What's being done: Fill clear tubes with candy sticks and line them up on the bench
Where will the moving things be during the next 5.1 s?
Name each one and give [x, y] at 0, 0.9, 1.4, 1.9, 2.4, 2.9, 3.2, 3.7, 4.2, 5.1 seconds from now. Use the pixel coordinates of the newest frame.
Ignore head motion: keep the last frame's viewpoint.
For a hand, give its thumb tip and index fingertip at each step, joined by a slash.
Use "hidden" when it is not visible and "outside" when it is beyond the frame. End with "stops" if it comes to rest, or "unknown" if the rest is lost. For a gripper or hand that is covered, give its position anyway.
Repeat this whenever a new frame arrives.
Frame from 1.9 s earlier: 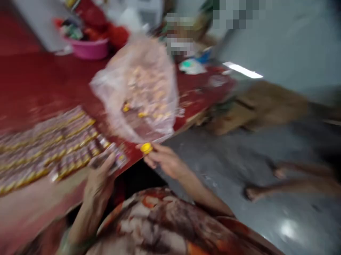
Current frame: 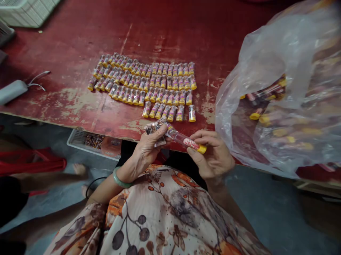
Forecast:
bunch of printed plastic label sleeves: [158, 130] [155, 136] [136, 142] [126, 144] [137, 141] [148, 143] [147, 141] [143, 140] [156, 143] [115, 149]
clear tube with yellow cap: [189, 142] [178, 148] [176, 144] [178, 147] [180, 150] [169, 161] [179, 161] [176, 160] [182, 151] hidden
single printed plastic label sleeve: hidden [145, 122] [145, 122] [149, 141] [161, 143] [155, 146] [155, 144] [162, 143] hidden hidden
left hand: [168, 126]/[166, 127] [168, 131]/[165, 134] [148, 140]/[145, 144] [137, 141]/[134, 144] [144, 136]/[146, 140] [157, 140]/[156, 137] [154, 139]/[153, 134] [154, 138]/[153, 138] [167, 150]/[165, 148] [124, 150]/[126, 144]
right hand: [190, 148]/[195, 143] [178, 152]/[182, 148] [180, 135]/[179, 140] [150, 147]/[151, 150] [173, 138]/[174, 139] [164, 158]/[160, 157] [174, 151]/[174, 151] [168, 148]/[169, 149] [172, 147]/[172, 149] unknown

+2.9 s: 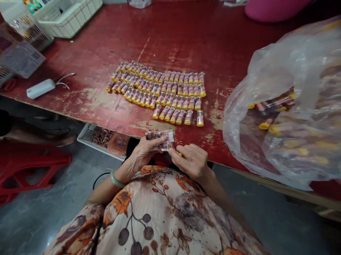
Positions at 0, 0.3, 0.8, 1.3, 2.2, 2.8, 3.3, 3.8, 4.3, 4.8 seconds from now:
bunch of printed plastic label sleeves: [159, 139] [158, 137] [154, 136] [166, 140] [129, 141] [128, 145] [105, 145] [121, 139] [136, 136] [152, 140]
clear tube with yellow cap: [177, 157] [187, 158] [185, 158] [190, 149] hidden hidden [136, 146] [139, 143] [151, 140] [164, 138]
left hand: [168, 136]/[166, 135] [166, 135]/[164, 132] [164, 134]/[163, 135] [176, 147]/[174, 145] [139, 140]/[138, 138] [136, 152]/[138, 145] [110, 138]/[116, 135] [126, 130]/[130, 131] [146, 134]/[147, 134] [167, 141]/[165, 139]
right hand: [173, 154]/[169, 152] [183, 148]/[183, 148] [177, 145]/[177, 147] [181, 145]/[181, 147] unknown

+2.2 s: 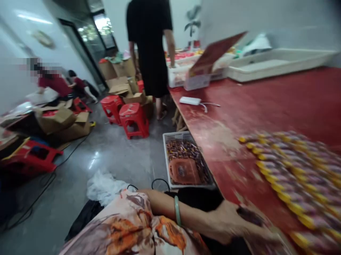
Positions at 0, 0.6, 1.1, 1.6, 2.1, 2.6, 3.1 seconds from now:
bunch of printed plastic label sleeves: [251, 216] [228, 204] [217, 183] [241, 201] [269, 227] outside outside
clear tube with yellow cap: hidden hidden [268, 246] [271, 247] outside outside outside
left hand: [289, 251]/[266, 230] [241, 231]/[238, 219] [238, 191]/[235, 188] [268, 210]/[258, 207] outside/[286, 244] outside outside

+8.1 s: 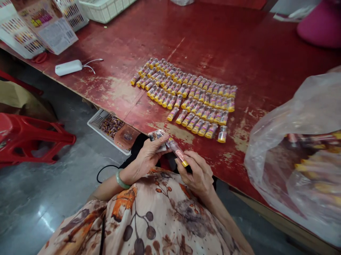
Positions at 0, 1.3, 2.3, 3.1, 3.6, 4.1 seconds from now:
bunch of printed plastic label sleeves: [159, 139] [167, 143] [169, 103] [167, 128] [177, 134] [190, 143]
clear tube with yellow cap: [179, 154] [178, 147] [174, 108] [174, 111] stops
clear tube with yellow cap: hidden hidden hidden hidden [253, 159] [215, 148]
left hand: [169, 135]/[167, 134] [179, 145]/[177, 143] [177, 109]/[171, 109] [175, 128]/[173, 126] [190, 132]/[185, 130] [203, 145]/[197, 138]
right hand: [178, 160]/[184, 156] [185, 156]/[183, 152] [239, 160]/[232, 160] unknown

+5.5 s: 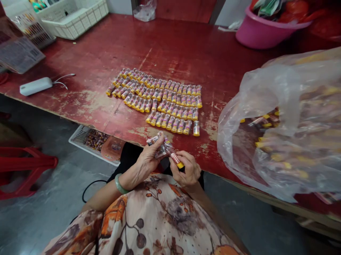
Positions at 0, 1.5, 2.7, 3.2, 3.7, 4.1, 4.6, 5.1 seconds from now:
bunch of printed plastic label sleeves: [157, 144] [161, 153] [138, 108] [129, 122] [157, 137] [155, 142] stops
clear tube with yellow cap: [175, 157] [173, 149] [145, 107] [146, 113] stops
clear tube with yellow cap: hidden hidden hidden hidden [249, 146] [176, 161] [174, 161] [181, 162]
left hand: [166, 137]/[161, 138] [174, 152]/[173, 149] [146, 112]/[139, 115] [132, 114]/[135, 116] [167, 137]/[163, 134] [167, 144]/[162, 143] [166, 143]/[163, 143] [165, 143]/[160, 139]
right hand: [171, 161]/[175, 157] [179, 159]/[177, 159] [211, 148]/[207, 150] [239, 114]/[237, 120] [252, 142]/[238, 140] [167, 151]/[169, 151] [167, 150]/[166, 153] [181, 145]/[176, 150]

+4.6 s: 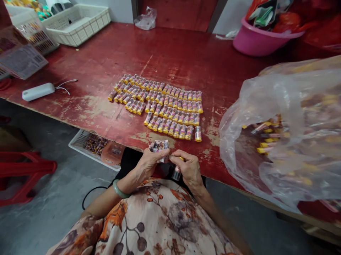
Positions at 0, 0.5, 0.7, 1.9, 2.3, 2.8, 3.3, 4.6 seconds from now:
bunch of printed plastic label sleeves: [160, 149] [159, 149] [157, 149] [153, 150] [160, 151] [164, 159] [163, 159] [160, 159]
clear tube with yellow cap: [178, 169] [184, 169] [186, 162] [174, 165] [177, 162] [176, 159] [175, 158] [170, 156]
left hand: [170, 150]/[166, 150] [168, 150]/[163, 146] [166, 149]/[161, 144] [165, 151]/[158, 148] [175, 156]/[167, 152] [178, 167]/[174, 161] [180, 167]/[176, 161] [171, 160]/[170, 159]
right hand: [170, 156]/[169, 160] [184, 153]/[179, 157] [191, 164]/[186, 156] [176, 171]/[179, 164] [175, 170]/[178, 166] [184, 170]/[183, 162] [183, 169]/[181, 164] [177, 166]/[175, 161]

